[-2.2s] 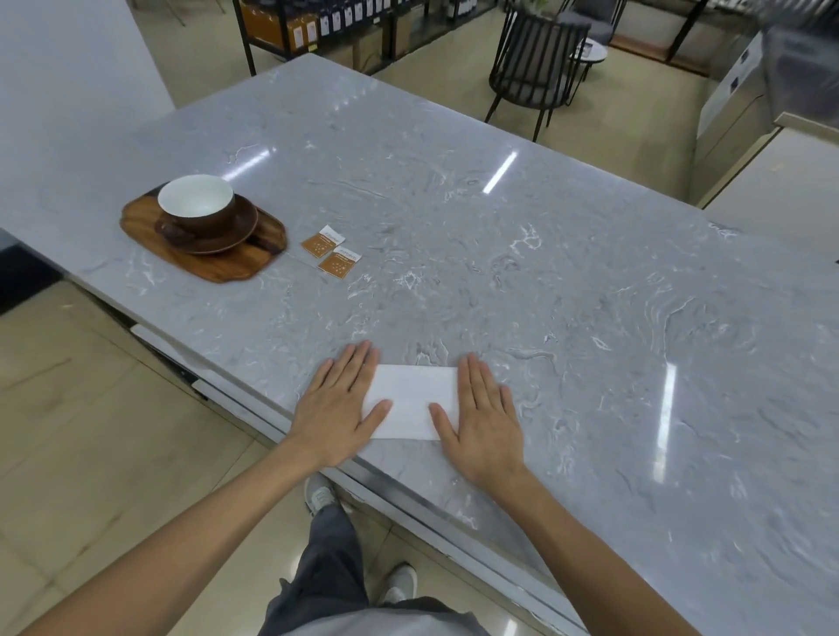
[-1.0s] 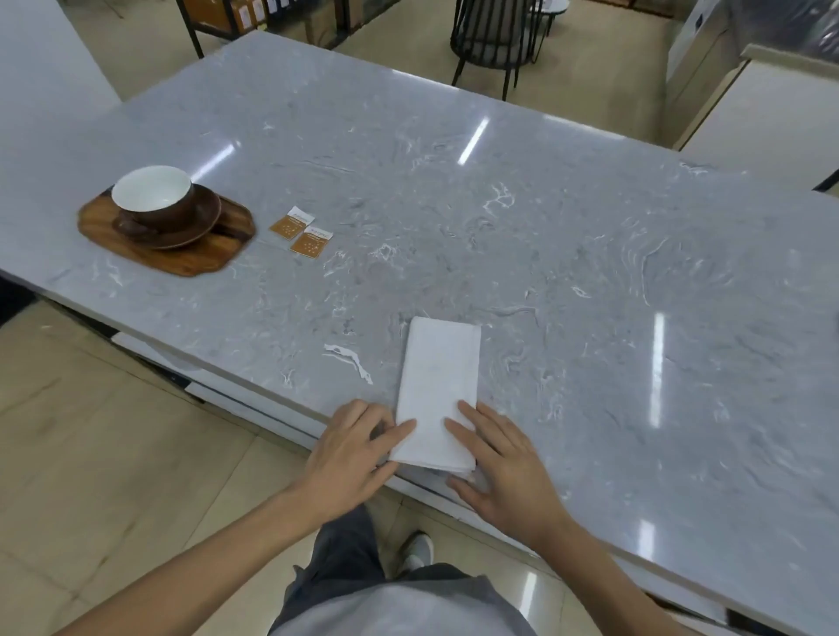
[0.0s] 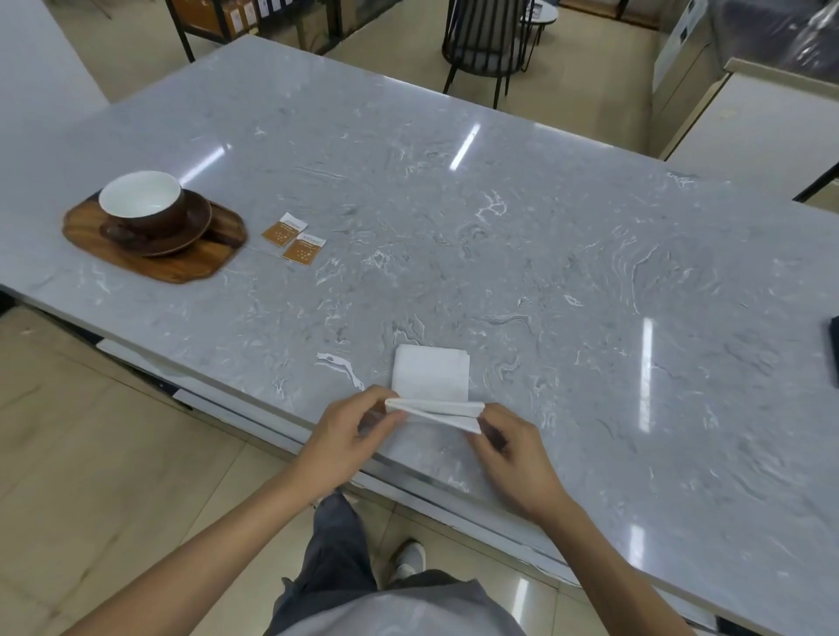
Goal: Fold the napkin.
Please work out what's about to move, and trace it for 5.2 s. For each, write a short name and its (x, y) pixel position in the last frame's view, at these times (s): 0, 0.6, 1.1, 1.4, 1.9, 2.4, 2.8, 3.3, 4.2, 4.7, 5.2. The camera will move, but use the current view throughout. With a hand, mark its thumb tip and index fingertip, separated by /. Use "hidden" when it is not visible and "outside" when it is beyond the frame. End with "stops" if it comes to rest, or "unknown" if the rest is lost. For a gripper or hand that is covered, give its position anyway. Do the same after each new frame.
white paper napkin: (433, 387) (432, 376) (429, 378) (432, 377) (434, 377) (434, 374) (436, 355) (440, 347) (434, 349) (440, 346) (401, 339)
left hand: (399, 417)/(402, 411) (402, 371)/(399, 349) (422, 364)/(425, 335) (423, 374)/(425, 334) (414, 408)/(422, 357) (393, 416)/(413, 381) (411, 354)/(418, 355) (411, 337)/(419, 313) (430, 360)/(422, 317) (434, 363)/(419, 316) (357, 334)/(362, 317)
right hand: (466, 424)/(454, 422) (466, 379)/(472, 377) (436, 365)/(445, 329) (440, 374)/(452, 336) (448, 400)/(454, 359) (462, 403)/(459, 383) (464, 361)/(462, 362) (470, 338)/(478, 333) (445, 353)/(464, 320) (454, 340)/(453, 357) (432, 335)/(430, 324)

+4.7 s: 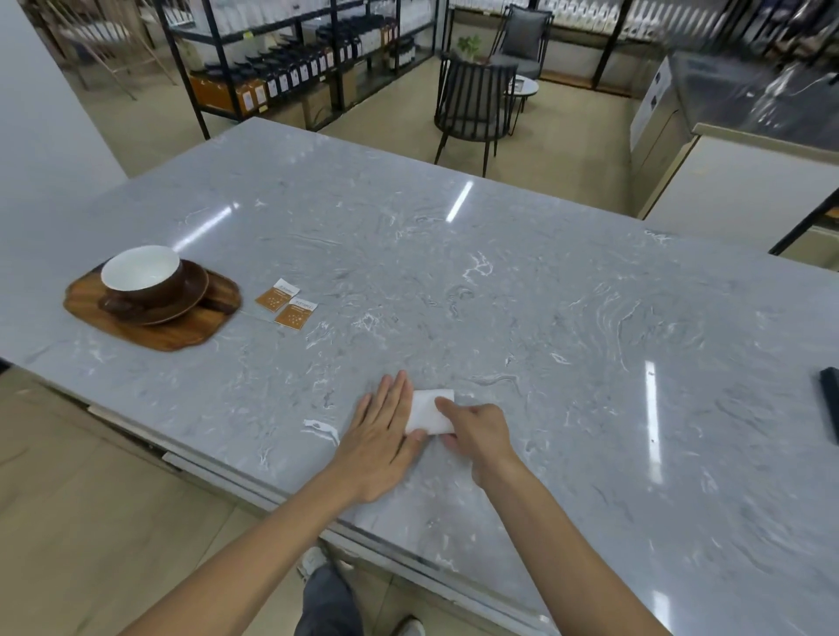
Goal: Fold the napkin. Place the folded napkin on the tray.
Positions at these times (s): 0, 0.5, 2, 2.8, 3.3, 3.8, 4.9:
white paper napkin: (426, 412) (386, 407) outside outside (78, 279) (109, 284) (111, 283)
left hand: (420, 429)/(405, 380) (341, 403)/(347, 385) outside outside (82, 250)/(84, 245) (122, 255)/(129, 256) (116, 260)/(137, 252)
right hand: (440, 404)/(440, 422) (415, 404)/(413, 393) outside (6, 273)/(18, 279) (65, 286)/(71, 300) (90, 291)/(100, 304) (66, 292)/(96, 293)

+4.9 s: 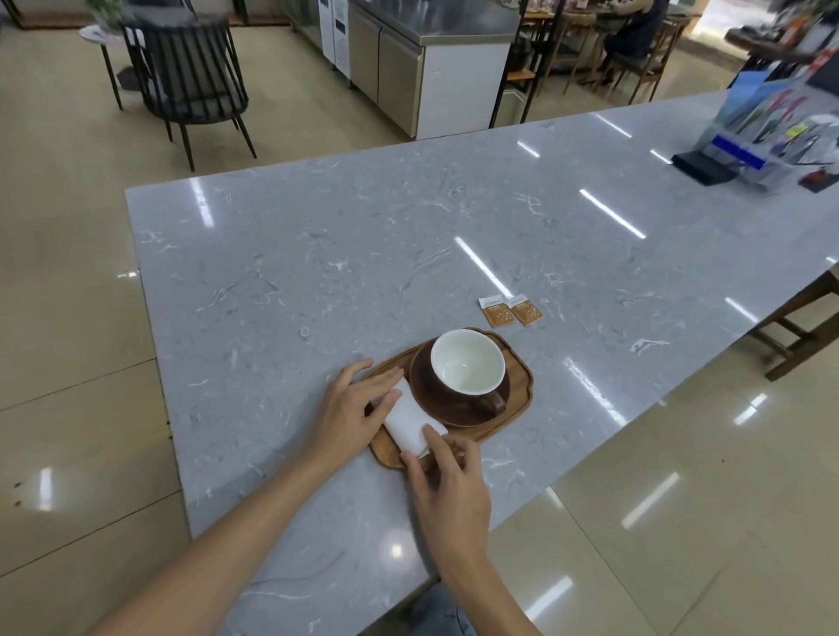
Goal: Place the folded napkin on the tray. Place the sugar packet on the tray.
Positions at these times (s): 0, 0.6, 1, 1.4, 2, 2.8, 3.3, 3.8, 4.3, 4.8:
orange and white sugar packet: (496, 311) (496, 311) (496, 311) (496, 311) (490, 308) (506, 276) (532, 296) (555, 298) (555, 318) (529, 361)
orange and white sugar packet: (524, 309) (524, 309) (524, 309) (524, 309) (524, 309) (524, 309) (526, 311) (577, 279) (572, 310) (542, 351)
left hand: (393, 395)/(398, 372) (396, 409)/(398, 377) (395, 345)/(400, 333) (452, 311)/(453, 301) (477, 307)/(472, 302) (504, 269)/(503, 265) (529, 286)/(532, 281) (553, 285)/(559, 275) (572, 328)/(558, 321) (555, 383)/(538, 370)
right hand: (404, 463)/(424, 434) (407, 457)/(427, 426) (525, 387)/(521, 378) (533, 313)/(529, 316) (497, 308)/(497, 302) (535, 291)/(538, 290) (528, 308)/(526, 307) (583, 271)/(576, 273) (575, 302)/(565, 296) (540, 341)/(535, 342)

